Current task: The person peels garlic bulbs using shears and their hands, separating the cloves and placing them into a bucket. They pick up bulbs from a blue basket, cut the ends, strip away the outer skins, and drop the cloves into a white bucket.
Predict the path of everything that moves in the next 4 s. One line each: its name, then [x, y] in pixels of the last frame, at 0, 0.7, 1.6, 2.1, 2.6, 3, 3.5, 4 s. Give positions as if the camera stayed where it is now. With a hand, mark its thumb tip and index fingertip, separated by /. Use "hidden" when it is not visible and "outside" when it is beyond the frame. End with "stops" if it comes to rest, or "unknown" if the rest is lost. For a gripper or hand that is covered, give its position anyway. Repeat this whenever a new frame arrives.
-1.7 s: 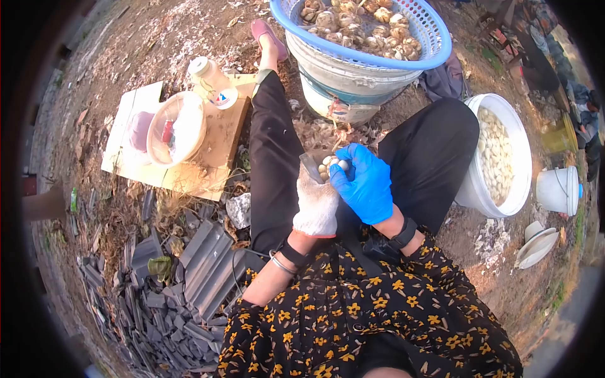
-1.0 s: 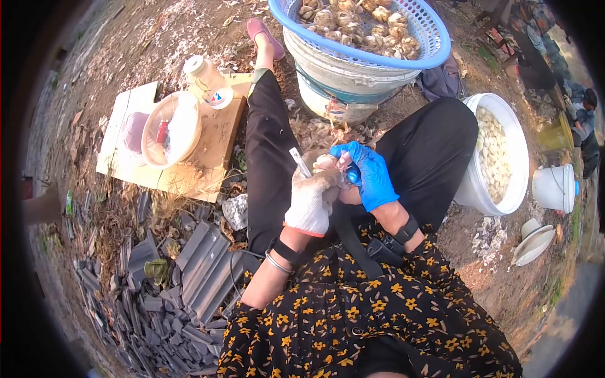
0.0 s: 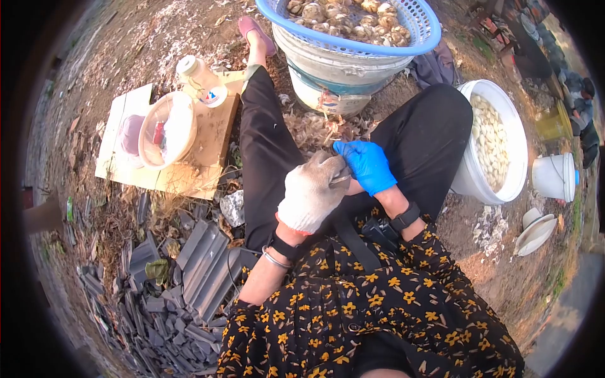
small metal shears: [338, 177] [335, 178] [301, 160] [319, 168] [326, 174] [302, 159] [278, 157] [312, 160]
left hand: [345, 170]/[343, 164] [347, 175]/[347, 169] [333, 164]/[333, 162] [342, 171]/[341, 162] [344, 175]/[340, 175] [333, 165]/[334, 164] [306, 160]/[308, 149] [340, 167]/[338, 152]
right hand: [336, 145]/[343, 159] [335, 153]/[342, 168] [343, 155]/[338, 161] [350, 152]/[342, 154] [342, 157]/[338, 156] [344, 163]/[340, 156] [354, 157]/[345, 151] [346, 163]/[344, 149]

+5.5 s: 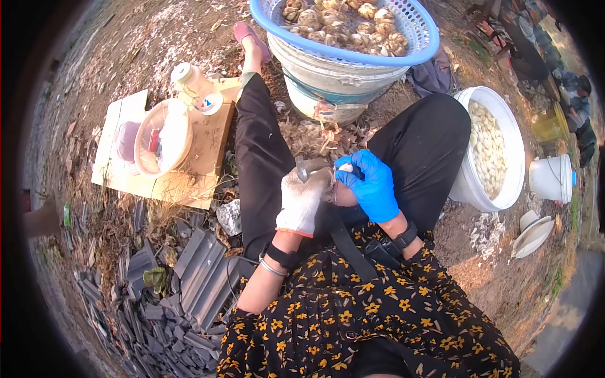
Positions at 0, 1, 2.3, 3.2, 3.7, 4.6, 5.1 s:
small metal shears: [302, 170] [323, 185] [302, 172] [303, 173] [304, 166] [312, 175] [316, 175]
partly peeled garlic bulb: hidden hidden [316, 173] [317, 178] [321, 170] [324, 176] [329, 177]
left hand: [327, 171]/[327, 162] [331, 187]/[334, 183] [332, 174]/[327, 163] [336, 181]/[334, 172] [336, 174]/[324, 160] stops
right hand: [341, 173]/[340, 164] [341, 197]/[341, 182] [359, 157]/[338, 155] [339, 175]/[335, 162] [494, 152]/[517, 128] [324, 180]/[329, 173] [336, 164]/[335, 164]

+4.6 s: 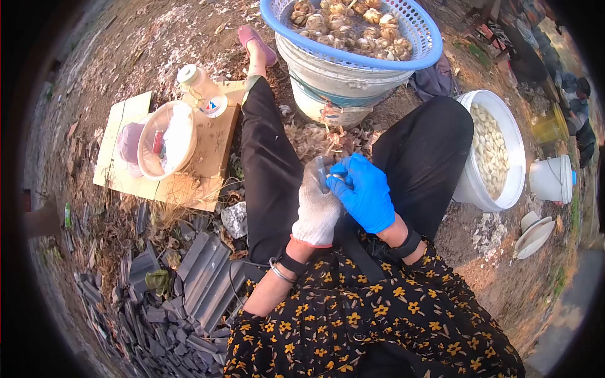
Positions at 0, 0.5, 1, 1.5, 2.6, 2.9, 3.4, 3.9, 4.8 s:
small metal shears: [321, 176] [325, 176] [331, 169] [325, 171] [317, 168] [315, 164] [316, 167] [325, 179] [326, 178]
garlic clove: hidden hidden hidden hidden [354, 168] [383, 160] [386, 166] [369, 167] [359, 181]
left hand: [344, 179]/[330, 160] [345, 179]/[329, 159] [341, 178]/[329, 154] [339, 174]/[326, 154] [339, 182]/[332, 164] [335, 171]/[334, 167] [339, 174]/[338, 167] [352, 183]/[350, 172] [350, 186]/[352, 186]
right hand: [334, 180]/[339, 173] [345, 165]/[344, 165] [338, 174]/[342, 165] [337, 169]/[340, 167] [356, 160]/[345, 157] [389, 156]/[372, 148] [375, 168]/[370, 156] [376, 171]/[363, 155] [364, 180]/[352, 171]

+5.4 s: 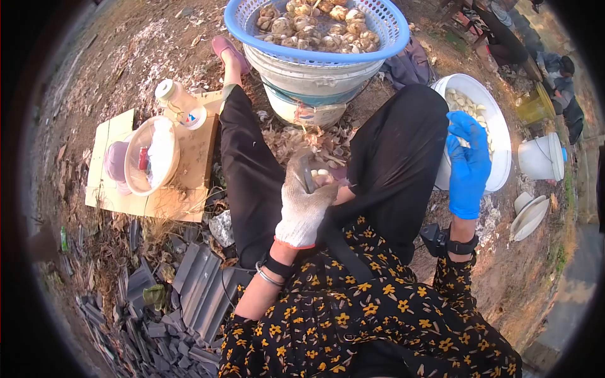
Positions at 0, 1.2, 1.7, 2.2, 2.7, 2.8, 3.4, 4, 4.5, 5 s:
small metal shears: [308, 178] [317, 186] [307, 184] [298, 182] [310, 179] [310, 179] [297, 174] [262, 110] [278, 142] [290, 166]
partly peeled garlic bulb: [321, 177] [325, 185] [322, 182] [312, 179] [320, 179] [319, 181] [312, 176] [281, 117] [306, 74] [326, 45]
garlic clove: hidden hidden [339, 174] [367, 160] hidden hidden hidden hidden hidden hidden
garlic clove: hidden hidden hidden hidden hidden hidden [333, 178] [336, 174] [342, 168] [341, 165]
left hand: [333, 185]/[312, 152] [335, 202]/[331, 181] [333, 195]/[328, 174] [326, 194]/[320, 173] [324, 191]/[321, 181] [326, 191]/[321, 182] [325, 184]/[318, 169] [295, 111]/[286, 100] [339, 34]/[320, 10] [298, 154]/[308, 158]
right hand: [450, 139]/[456, 115] [334, 178]/[332, 173] [346, 160]/[332, 170] [367, 162]/[356, 154] [326, 185]/[328, 177] [327, 183]/[328, 178] [337, 174]/[333, 177] [336, 167]/[330, 167] [345, 161]/[335, 156] [345, 159]/[338, 157]

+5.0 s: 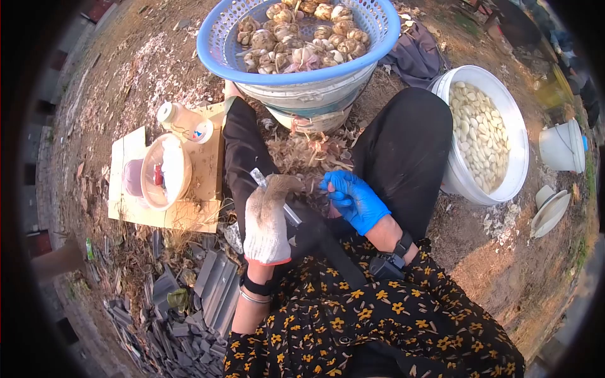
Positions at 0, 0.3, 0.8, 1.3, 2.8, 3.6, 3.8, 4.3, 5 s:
small metal shears: [275, 196] [285, 196] [288, 204] [271, 191] [307, 193] [305, 195] [302, 193] [306, 197] hidden
garlic clove: [331, 187] [330, 189] [329, 191] [326, 198] [320, 192] [322, 195] [314, 191] [318, 196] hidden
left hand: [281, 184]/[294, 185] [291, 185]/[300, 184] [312, 202]/[310, 189] [282, 185]/[281, 181] [321, 200]/[318, 206] [322, 202]/[321, 206] [316, 196]/[315, 199] [316, 202]/[317, 198] [310, 203]/[307, 203]
right hand: [334, 180]/[328, 178] [330, 184]/[328, 184] [332, 182]/[323, 183] [325, 191]/[319, 190] [322, 188]/[320, 182] [326, 188]/[321, 188] [324, 187]/[320, 184] [327, 196]/[323, 197] [319, 188]/[317, 189]

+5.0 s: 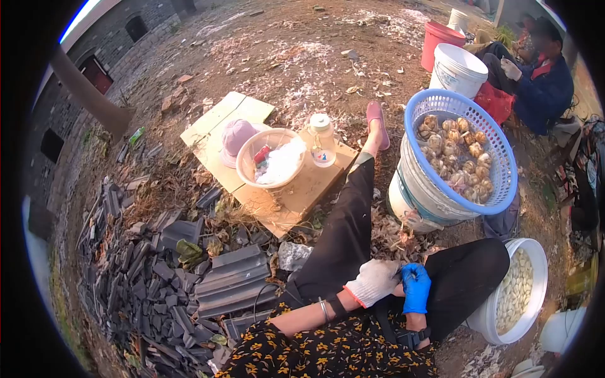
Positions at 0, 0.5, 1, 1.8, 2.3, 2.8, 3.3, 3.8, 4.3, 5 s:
small metal shears: hidden hidden hidden [394, 252] [387, 244] [397, 263] [389, 252] [394, 256] [392, 247] [379, 237]
garlic clove: hidden hidden hidden [417, 278] [421, 276] [425, 274] [425, 275] [420, 275] [532, 302] hidden
garlic clove: hidden hidden hidden [410, 267] [419, 267] [413, 269] [415, 268] [414, 268] [532, 291] hidden
left hand: [398, 275]/[393, 273] [390, 256]/[389, 265] [402, 279]/[398, 276] [403, 263]/[404, 264] [392, 249]/[398, 253] [411, 270]/[413, 265] [404, 259]/[404, 256] [406, 265]/[406, 265] [400, 253]/[401, 258] [386, 242]/[391, 251]
right hand: [406, 269]/[404, 269] [408, 267]/[410, 267] [414, 256]/[403, 254] [418, 265]/[410, 259] [424, 266]/[418, 262] [416, 266]/[413, 264] [418, 269]/[419, 260] [413, 269]/[411, 263] [529, 292]/[536, 284] [456, 180]/[461, 174]

